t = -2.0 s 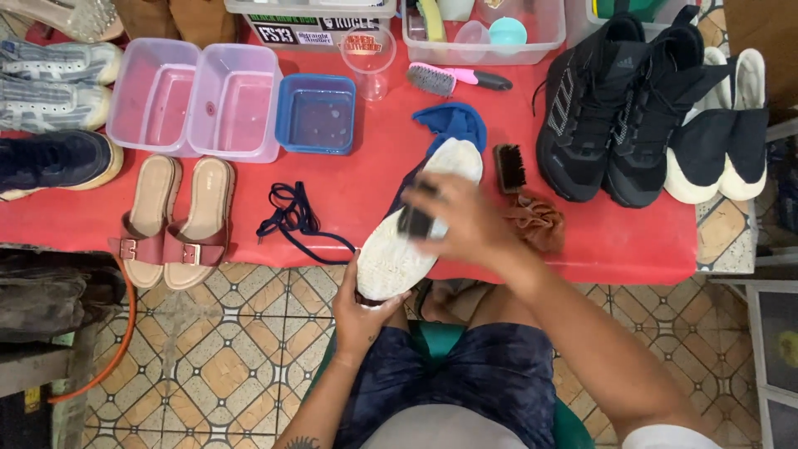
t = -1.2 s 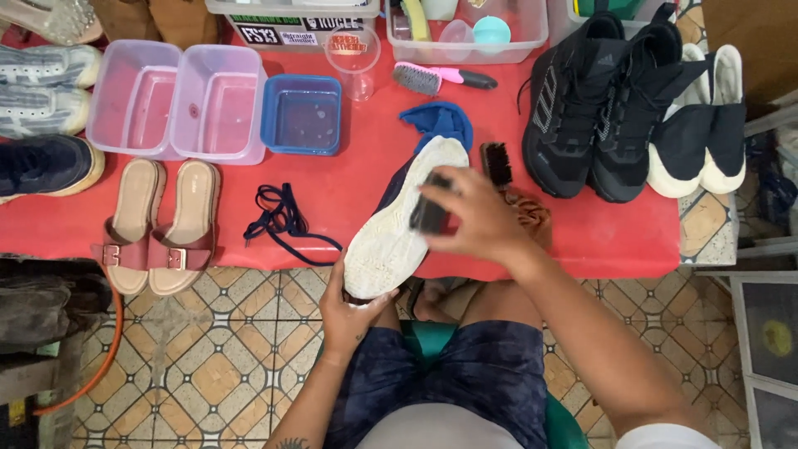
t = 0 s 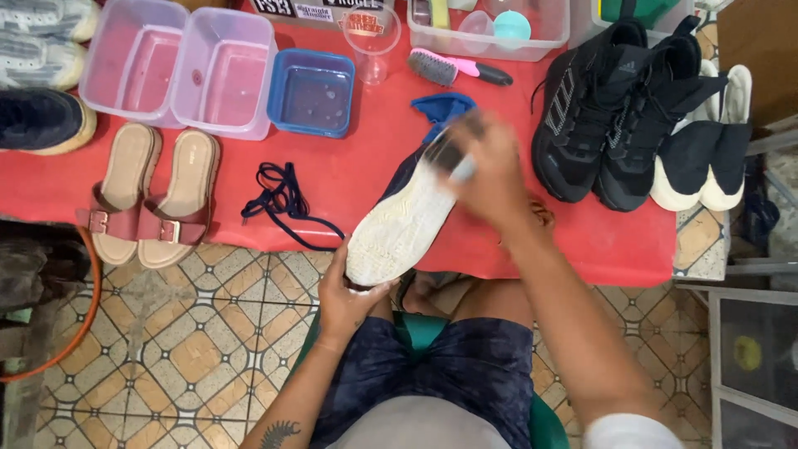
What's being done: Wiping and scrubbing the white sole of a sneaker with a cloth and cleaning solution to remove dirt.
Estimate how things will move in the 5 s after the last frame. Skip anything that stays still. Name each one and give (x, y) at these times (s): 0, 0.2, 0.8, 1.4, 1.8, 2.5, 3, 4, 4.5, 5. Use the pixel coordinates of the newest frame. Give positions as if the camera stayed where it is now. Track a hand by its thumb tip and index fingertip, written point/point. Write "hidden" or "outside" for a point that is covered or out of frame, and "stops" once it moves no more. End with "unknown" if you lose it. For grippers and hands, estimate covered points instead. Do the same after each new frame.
black scrubbing brush: (454, 145) (421, 182) (404, 191) (357, 262) (362, 256) (480, 222) (485, 229) stops
orange-brown cloth: (540, 218) (540, 218) (540, 218) (540, 218) (540, 218) (540, 218) (532, 220) (482, 135) (442, 114) (430, 134)
right hand: (437, 172)/(448, 125) (401, 209)/(407, 159) (383, 216)/(393, 172) (352, 288)/(335, 251) (357, 287)/(348, 244) (508, 232)/(499, 226) (520, 228)/(533, 203) (497, 106)/(482, 101) (463, 109)/(446, 111) (445, 128)/(422, 130)

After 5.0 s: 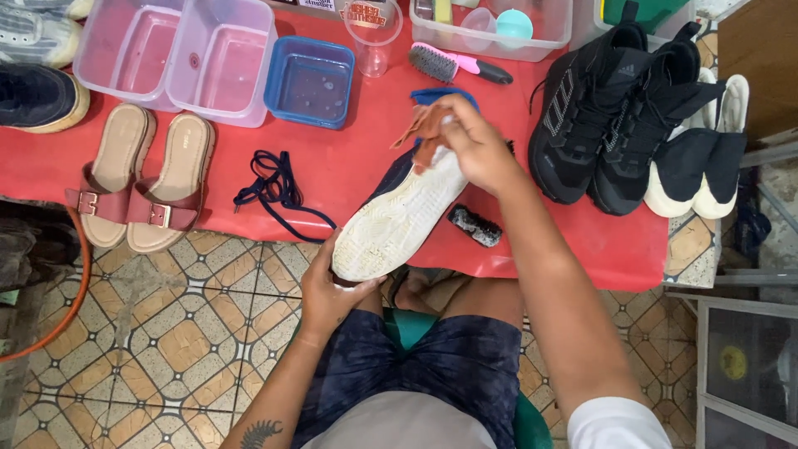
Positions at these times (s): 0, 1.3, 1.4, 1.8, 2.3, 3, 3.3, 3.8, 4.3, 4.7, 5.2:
orange-brown cloth: (426, 130) (484, 188) (489, 175) (432, 158) (439, 166) (439, 166) (428, 164) (401, 210) (469, 161) (436, 135) (419, 184)
right hand: (442, 124)/(419, 125) (517, 180)/(516, 170) (528, 170)/(525, 157) (437, 176)/(431, 155) (402, 295)/(396, 293) (422, 278)/(417, 266) (410, 184)/(412, 148) (409, 229)/(391, 207) (496, 141)/(487, 129) (448, 149)/(439, 126) (398, 205)/(376, 186)

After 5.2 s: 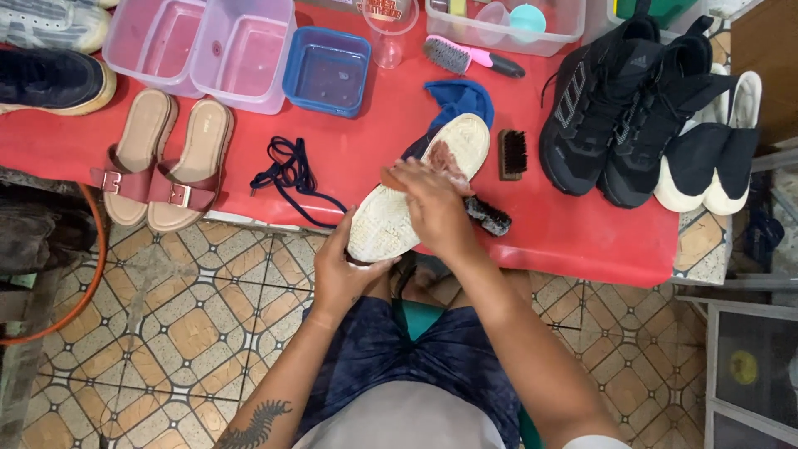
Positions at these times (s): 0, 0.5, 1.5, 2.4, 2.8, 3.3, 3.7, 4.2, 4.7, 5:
navy sneaker with white sole: (418, 191) (419, 191) (413, 188) (413, 182) (405, 174) (419, 188) (424, 188) (421, 191) (420, 186) (423, 184)
orange-brown cloth: (430, 171) (403, 183) (459, 138) (454, 197) (456, 215) (429, 170) (388, 205) (478, 165) (422, 204) (384, 239)
left hand: (398, 261)/(354, 204) (401, 261)/(354, 201) (400, 261)/(350, 203) (398, 252)/(348, 201) (394, 241)/(342, 198) (405, 260)/(359, 199) (400, 261)/(364, 200) stops
right hand: (409, 190)/(388, 170) (405, 204)/(372, 192) (472, 150)/(462, 131) (455, 192)/(458, 177) (458, 220)/(456, 202) (420, 175)/(408, 165) (384, 222)/(368, 218) (493, 174)/(476, 144) (417, 215)/(404, 200) (381, 254)/(360, 241)

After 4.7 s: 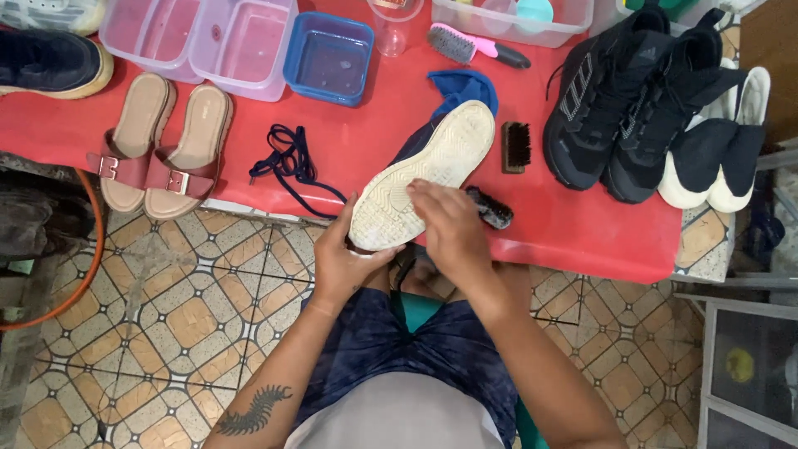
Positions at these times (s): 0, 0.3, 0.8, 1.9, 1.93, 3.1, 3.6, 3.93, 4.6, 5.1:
black scrubbing brush: (490, 208) (490, 208) (490, 208) (490, 208) (490, 208) (490, 208) (503, 209) (522, 175) (445, 154) (423, 177)
orange-brown cloth: (424, 196) (385, 230) (393, 188) (405, 227) (402, 228) (556, 205) stops
right hand: (419, 206)/(405, 191) (382, 245)/(360, 232) (383, 202)/(368, 196) (409, 250)/(394, 242) (406, 251)/(392, 243) (489, 241)/(514, 195) (497, 229)/(516, 213) (509, 189)/(529, 160) (428, 186)/(438, 144) (415, 216)/(417, 177)

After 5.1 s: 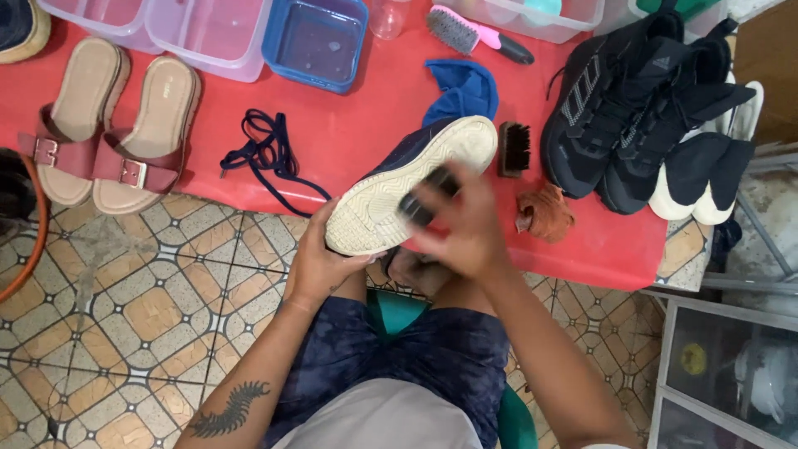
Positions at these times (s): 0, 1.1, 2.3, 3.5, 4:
black scrubbing brush: (429, 196) (467, 178) (435, 228) (484, 116) (308, 29)
right hand: (409, 225)/(415, 186) (437, 198)/(466, 163) (408, 253)/(431, 199) (447, 140)/(488, 87) (294, 54)/(321, 2)

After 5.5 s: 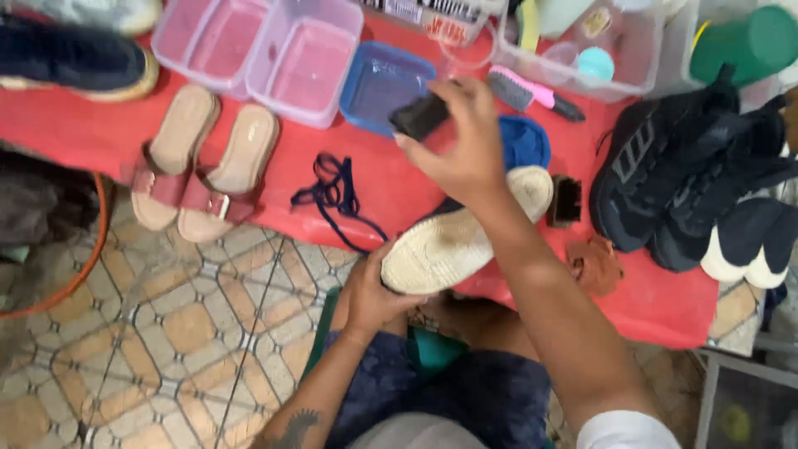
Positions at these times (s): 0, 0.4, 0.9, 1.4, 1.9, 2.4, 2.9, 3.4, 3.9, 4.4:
black scrubbing brush: (424, 115) (484, 242) (511, 221) (487, 239) (499, 223) (474, 234) (451, 249) (482, 231) (429, 257) (446, 244)
right hand: (402, 139)/(431, 87) (453, 262)/(481, 221) (480, 227)/(517, 202) (456, 258)/(481, 223) (462, 229)/(491, 206) (443, 248)/(469, 216) (419, 268)/(443, 233) (444, 237)/(474, 209) (411, 276)/(417, 246) (416, 260)/(436, 228)

